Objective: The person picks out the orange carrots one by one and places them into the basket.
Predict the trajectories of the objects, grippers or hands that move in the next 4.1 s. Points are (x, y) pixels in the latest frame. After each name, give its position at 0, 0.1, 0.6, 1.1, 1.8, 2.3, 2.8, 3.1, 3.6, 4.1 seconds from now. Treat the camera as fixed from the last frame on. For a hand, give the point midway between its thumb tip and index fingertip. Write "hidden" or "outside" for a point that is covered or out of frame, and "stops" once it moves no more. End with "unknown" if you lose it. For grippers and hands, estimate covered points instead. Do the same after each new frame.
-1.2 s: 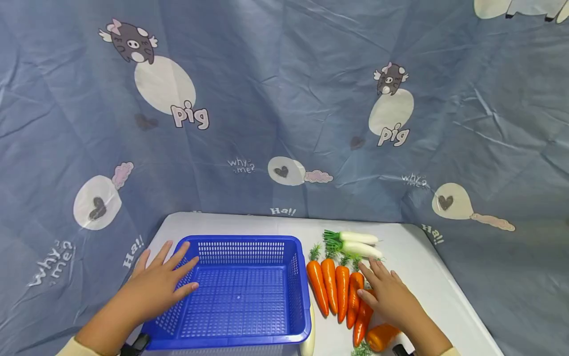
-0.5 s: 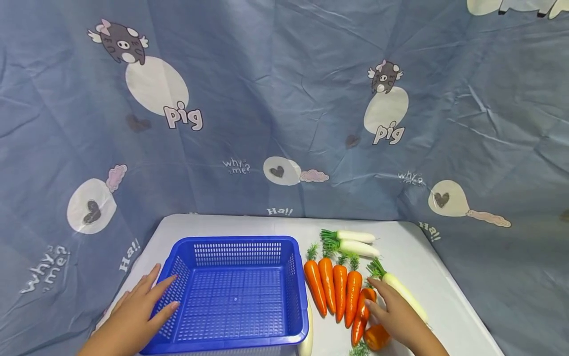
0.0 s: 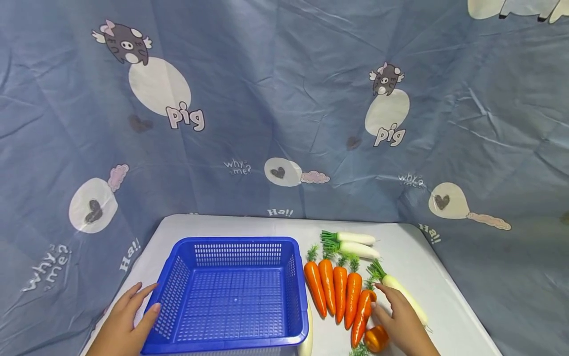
left hand: (153, 293) (150, 296) (154, 305) (154, 300) stops
right hand: (366, 292) (368, 294) (373, 299) (390, 312) (394, 329) (388, 323) (380, 331) (381, 333) (379, 338) (383, 348)

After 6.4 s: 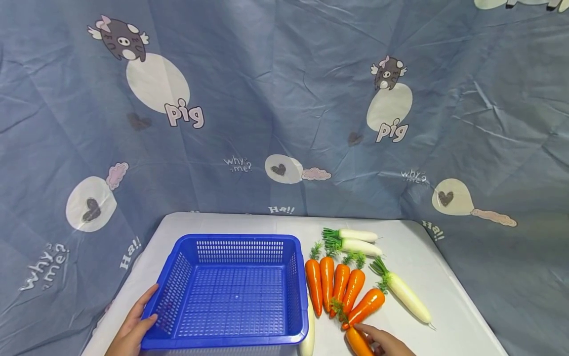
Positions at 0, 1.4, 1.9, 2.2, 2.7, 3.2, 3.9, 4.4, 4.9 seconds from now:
orange carrot with green top: (361, 346) (342, 327) (340, 321) (335, 316) (329, 313) (324, 308) (309, 302) (303, 297) (292, 292)
right hand: (349, 341) (338, 320) (335, 313) (332, 307) (326, 301) (321, 293) (306, 283) (300, 277) (290, 272)

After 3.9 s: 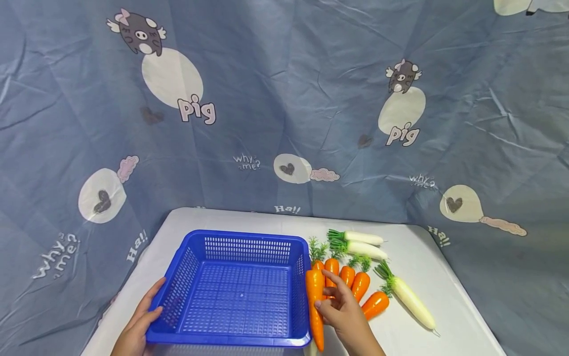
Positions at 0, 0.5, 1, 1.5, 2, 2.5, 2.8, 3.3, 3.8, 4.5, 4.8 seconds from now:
orange carrot with green top: (315, 303) (309, 298) (298, 292) (283, 291) (266, 292) (252, 289) (243, 288) (232, 286) (225, 278) (213, 276) (207, 275)
right hand: (312, 284) (306, 278) (297, 272) (282, 270) (265, 270) (250, 268) (241, 268) (230, 267) (222, 261) (210, 260) (204, 259)

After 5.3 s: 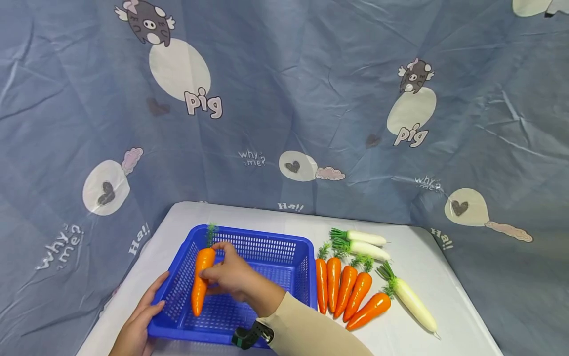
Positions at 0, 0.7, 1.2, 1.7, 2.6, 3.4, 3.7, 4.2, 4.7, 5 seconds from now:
orange carrot with green top: (202, 278) (204, 283) (199, 292) stops
right hand: (200, 262) (202, 268) (201, 271) (197, 274) (204, 266) (219, 268) (226, 267) (242, 270) (258, 268) (269, 266)

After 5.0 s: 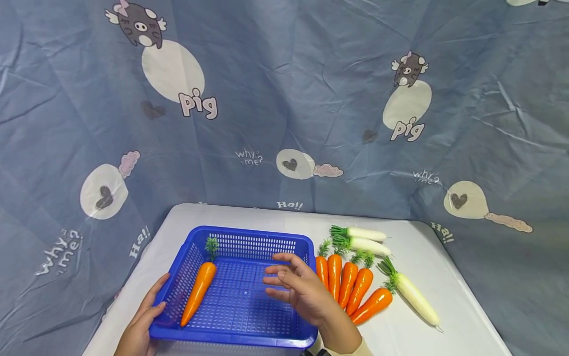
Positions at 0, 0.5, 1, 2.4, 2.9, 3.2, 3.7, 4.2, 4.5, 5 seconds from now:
right hand: (269, 265) (282, 268) (296, 271) (327, 281) (334, 284) (341, 284) (354, 286) (357, 291) (362, 293) (368, 297)

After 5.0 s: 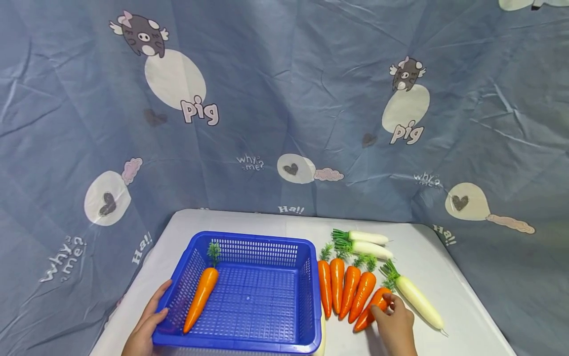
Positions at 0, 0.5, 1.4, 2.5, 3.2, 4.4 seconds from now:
orange carrot with green top: (374, 308) (376, 303) (383, 307) (388, 307) (386, 298) (365, 297)
right hand: (372, 301) (370, 298) (374, 301) (380, 300) (377, 293) (361, 286)

